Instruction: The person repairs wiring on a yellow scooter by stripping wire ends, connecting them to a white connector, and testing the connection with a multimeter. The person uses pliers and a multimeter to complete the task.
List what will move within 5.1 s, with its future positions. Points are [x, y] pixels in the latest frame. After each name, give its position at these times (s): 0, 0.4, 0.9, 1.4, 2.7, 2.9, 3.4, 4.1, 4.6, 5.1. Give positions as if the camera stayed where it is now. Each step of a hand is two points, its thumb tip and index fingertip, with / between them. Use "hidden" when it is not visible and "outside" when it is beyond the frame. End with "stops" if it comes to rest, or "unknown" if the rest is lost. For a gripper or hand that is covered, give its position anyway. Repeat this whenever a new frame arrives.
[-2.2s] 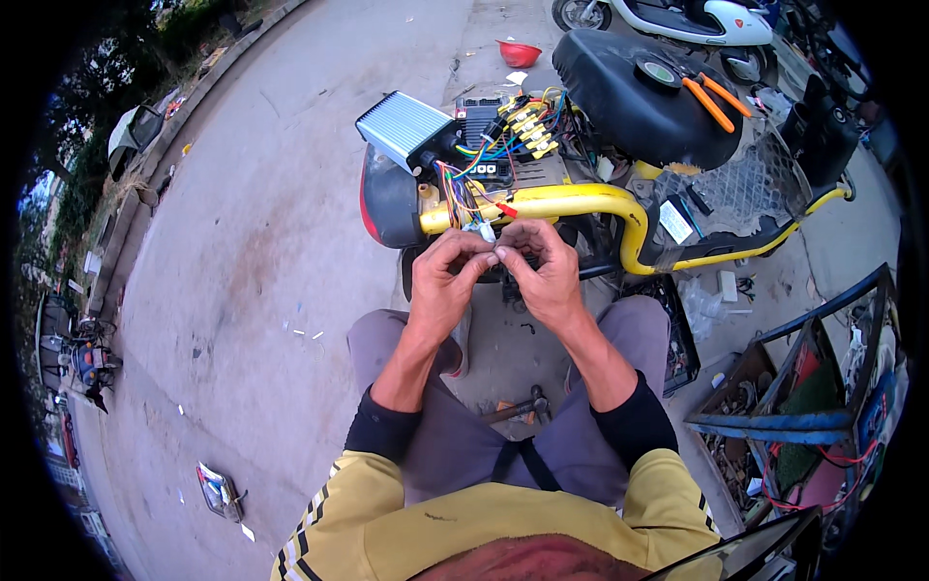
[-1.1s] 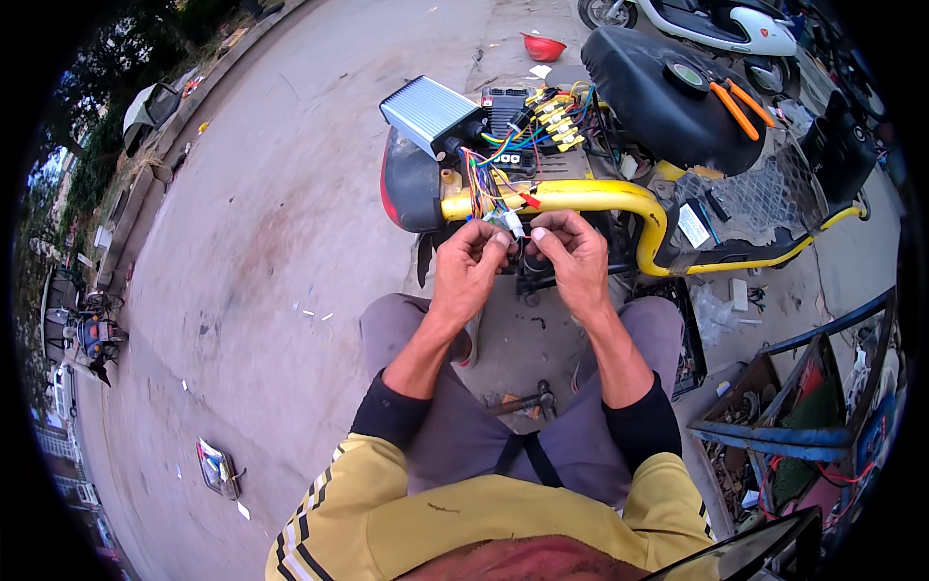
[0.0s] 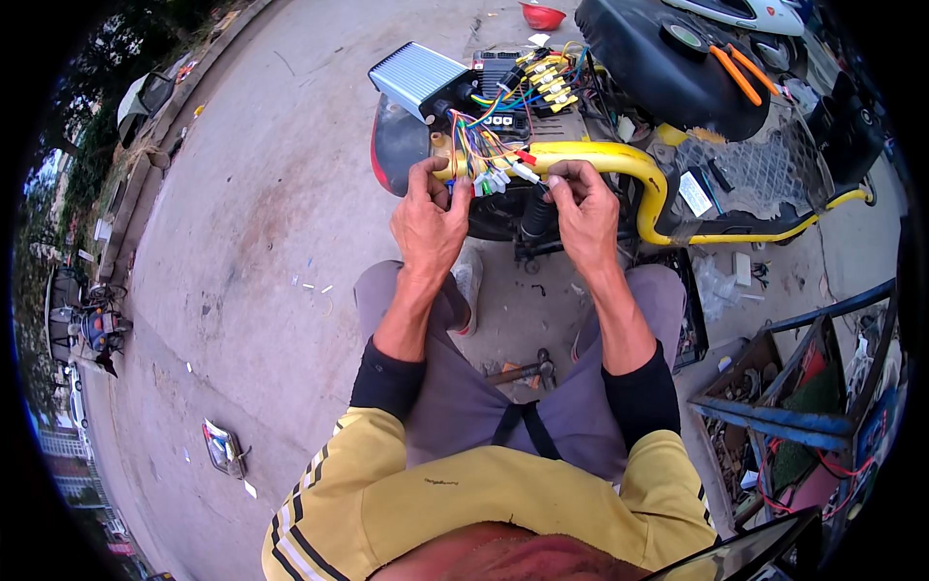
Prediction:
left hand: [465, 181]/[442, 171] [459, 177]/[445, 173] [457, 172]/[433, 166] [467, 175]/[443, 158] [509, 160]/[501, 142] [502, 183]/[494, 162] [525, 201]/[520, 193] [498, 194]/[501, 200] [516, 210]/[512, 215] [504, 209]/[504, 210]
right hand: [554, 179]/[555, 173] [552, 181]/[553, 174] [555, 180]/[557, 172] [550, 182]/[553, 173] [549, 191]/[547, 179] [552, 188]/[551, 183] [542, 203]/[544, 194] [538, 196]/[531, 207] [536, 196]/[531, 203] [536, 188]/[534, 187]

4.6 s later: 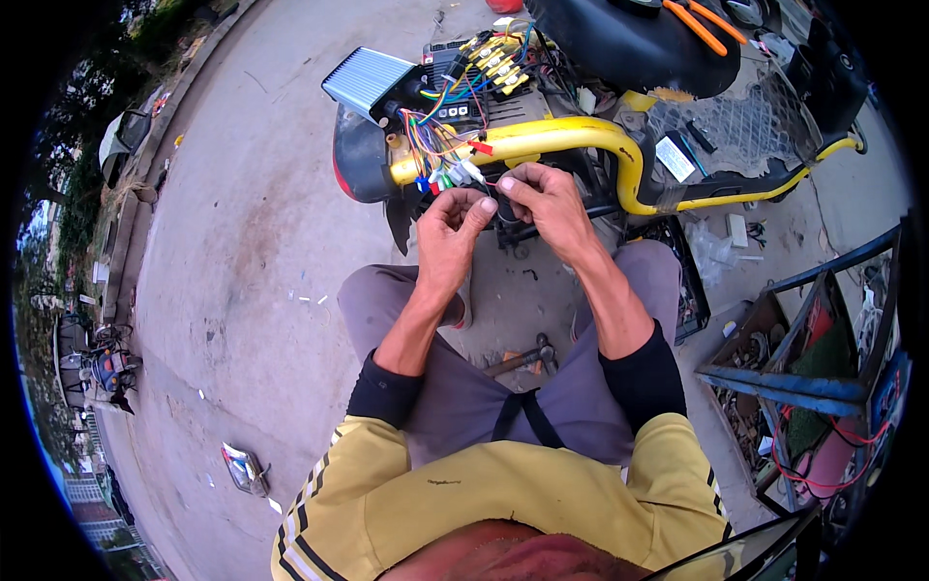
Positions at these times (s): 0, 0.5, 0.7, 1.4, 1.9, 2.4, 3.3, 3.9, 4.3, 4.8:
black throttle grip with cable: hidden hidden hidden hidden hidden hidden [673, 262] [651, 244] [711, 270] [744, 293]
left hand: [485, 199]/[483, 205] [474, 199]/[475, 200] [478, 205]/[477, 208] [595, 345]/[601, 284] [602, 272]/[615, 260] [615, 253]/[620, 241] [528, 240]/[535, 223] [520, 253]/[527, 238] [559, 259]/[567, 245] [627, 309]/[634, 240]
right hand: [504, 182]/[501, 190] [505, 174]/[504, 173] [524, 174]/[518, 170] [586, 321]/[537, 321] [697, 494]/[696, 475] unknown

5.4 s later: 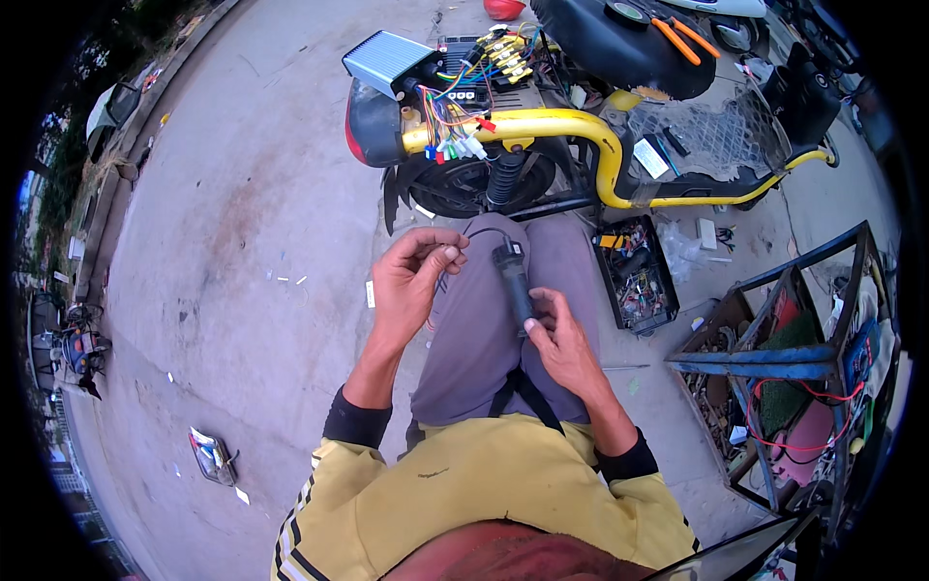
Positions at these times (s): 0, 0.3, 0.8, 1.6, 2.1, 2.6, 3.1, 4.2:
black throttle grip with cable: [515, 288] [524, 297] [527, 310] [525, 291] [524, 282] [527, 287] stops
left hand: [455, 252]/[459, 242] [488, 230]/[487, 216] [481, 207]/[481, 197] [483, 210]/[485, 206] [494, 212]/[495, 212] [482, 194]/[484, 191] [486, 183]/[487, 177] [477, 185]/[485, 189]
right hand: [535, 324]/[538, 299] [523, 265]/[534, 235] [489, 224]/[488, 215] [502, 201]/[501, 202] [511, 206]/[510, 206] [526, 181]/[523, 187] [513, 173]/[510, 177] [492, 175]/[490, 179]

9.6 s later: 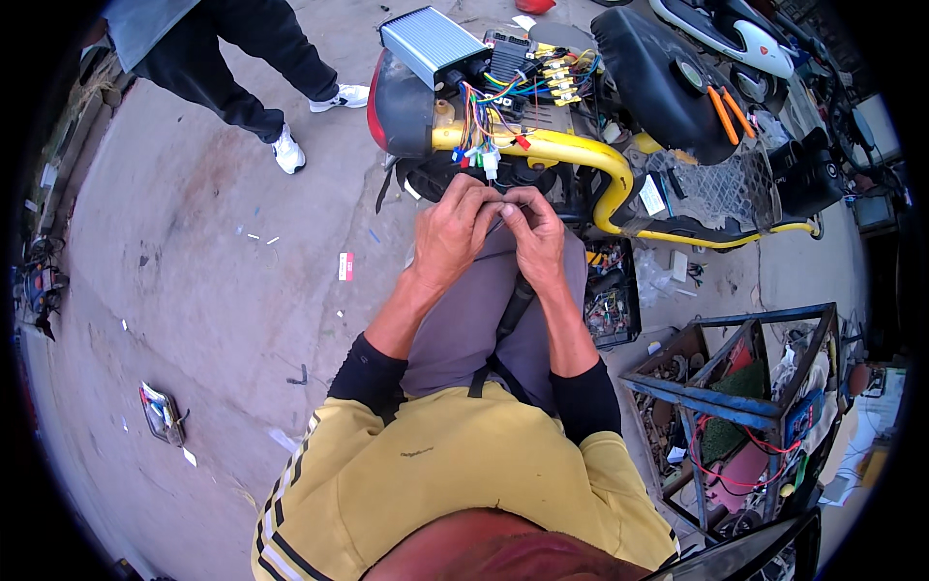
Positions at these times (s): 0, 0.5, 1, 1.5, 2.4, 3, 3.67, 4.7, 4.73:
left hand: [494, 206]/[492, 198] [481, 205]/[473, 193] [489, 201]/[488, 188] [479, 191]/[478, 200] [472, 197]/[470, 187] [465, 205]/[461, 191] [465, 195]/[458, 193] [491, 207]/[480, 187] [498, 214]/[488, 190]
right hand: [504, 206]/[503, 202] [503, 202]/[504, 197] [503, 202]/[500, 194] [499, 205]/[496, 192] [490, 205]/[487, 190] [489, 209]/[482, 191] [489, 206]/[482, 190] [495, 205]/[511, 176] [494, 205]/[514, 175]

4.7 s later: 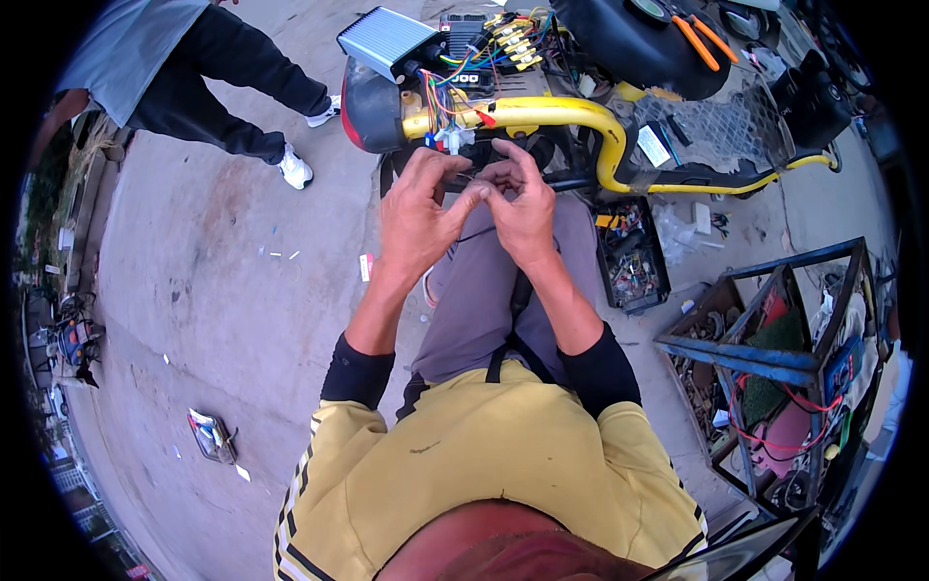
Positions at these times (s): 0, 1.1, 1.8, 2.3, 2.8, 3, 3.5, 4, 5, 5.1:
left hand: [479, 189]/[465, 168] [454, 167]/[449, 161] [442, 173]/[439, 165] [430, 165]/[425, 157] [433, 177]/[430, 159] [428, 169]/[434, 153] [426, 172]/[427, 158] [428, 172]/[427, 161] stops
right hand: [479, 182]/[492, 148] [478, 166]/[479, 160] [456, 172]/[458, 160] [449, 173]/[448, 163] stops

